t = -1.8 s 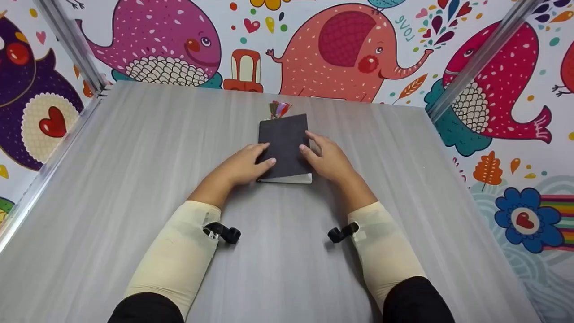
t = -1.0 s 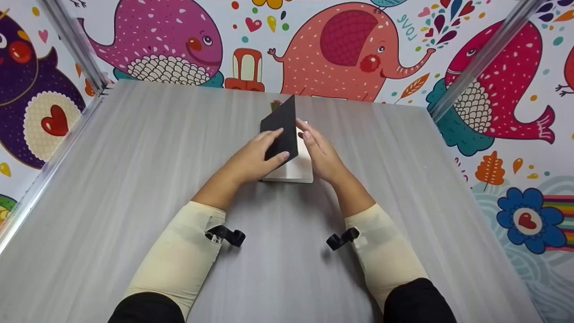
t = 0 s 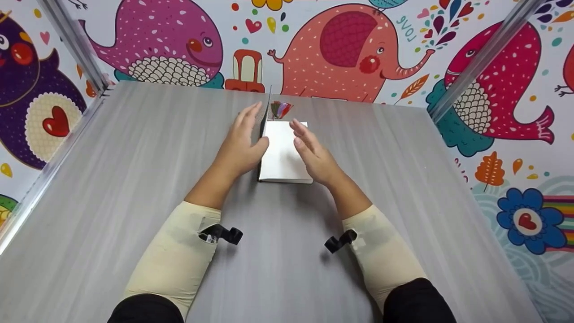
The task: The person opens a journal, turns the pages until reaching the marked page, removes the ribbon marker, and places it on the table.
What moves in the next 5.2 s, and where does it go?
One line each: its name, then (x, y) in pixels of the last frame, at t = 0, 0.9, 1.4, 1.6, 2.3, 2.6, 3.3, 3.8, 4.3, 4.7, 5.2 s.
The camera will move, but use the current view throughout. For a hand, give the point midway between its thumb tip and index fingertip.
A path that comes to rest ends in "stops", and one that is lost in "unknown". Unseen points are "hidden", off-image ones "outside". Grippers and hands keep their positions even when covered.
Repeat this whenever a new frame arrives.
black-covered journal: (283, 151) (276, 150) (270, 149) (267, 150) (262, 149) stops
left hand: (264, 123) (253, 123) (242, 132) (240, 136) (247, 150) (249, 155) (248, 157) unknown
right hand: (292, 133) (294, 158) (292, 162) unknown

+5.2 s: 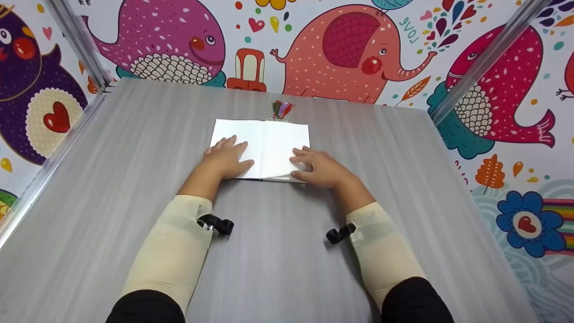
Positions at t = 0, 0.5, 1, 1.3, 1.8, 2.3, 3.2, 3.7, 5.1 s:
right hand: (291, 171) (290, 162) (288, 151) (287, 149) (292, 146) (291, 155) unknown

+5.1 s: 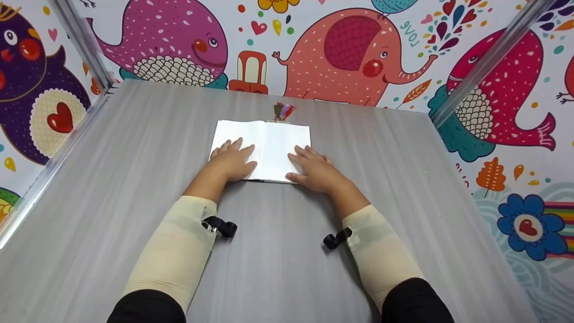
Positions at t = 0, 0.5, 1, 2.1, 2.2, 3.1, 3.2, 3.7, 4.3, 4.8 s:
left hand: (254, 157) (256, 158) (258, 158) (263, 162) (263, 162) (263, 146) stops
right hand: (287, 169) (290, 172) (291, 173) (291, 158) (292, 155) (294, 157) (292, 161) (289, 167) (289, 168) unknown

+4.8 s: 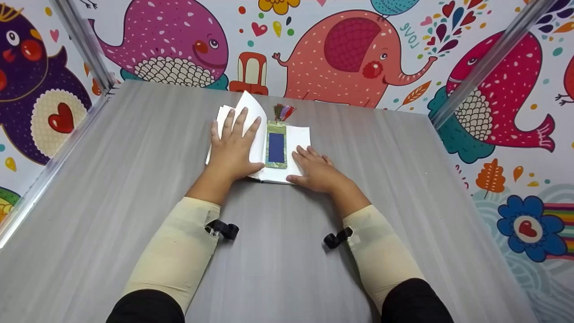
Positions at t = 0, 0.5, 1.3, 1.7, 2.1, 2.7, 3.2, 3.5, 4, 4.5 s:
green and blue bookmark with pink tassel: (276, 146) (276, 146) (276, 146) (276, 146) (273, 144) (288, 146) (298, 147) stops
left hand: (262, 146) (256, 158) stops

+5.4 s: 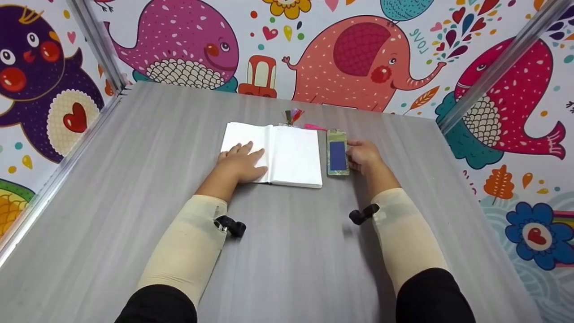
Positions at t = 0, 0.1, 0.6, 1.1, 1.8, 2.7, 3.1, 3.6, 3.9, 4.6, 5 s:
right hand: (346, 153) (345, 154) (344, 154) (328, 147) (302, 161) (297, 171) (299, 177) (300, 171) (301, 166) (302, 159) (306, 156)

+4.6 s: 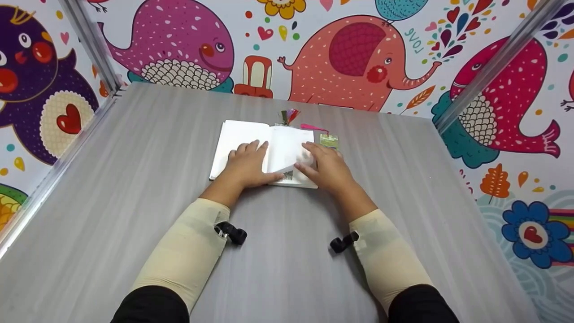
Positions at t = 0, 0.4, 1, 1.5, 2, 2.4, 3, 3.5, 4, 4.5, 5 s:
pale yellow bookmark with patterned ends: (287, 175) (287, 175) (287, 175) (287, 175) (287, 175) (287, 175) (287, 175) (283, 153) (292, 154) (301, 155) (306, 156)
left hand: (275, 162) (273, 153) (272, 148) (272, 146) (267, 145) (262, 154) (259, 159) stops

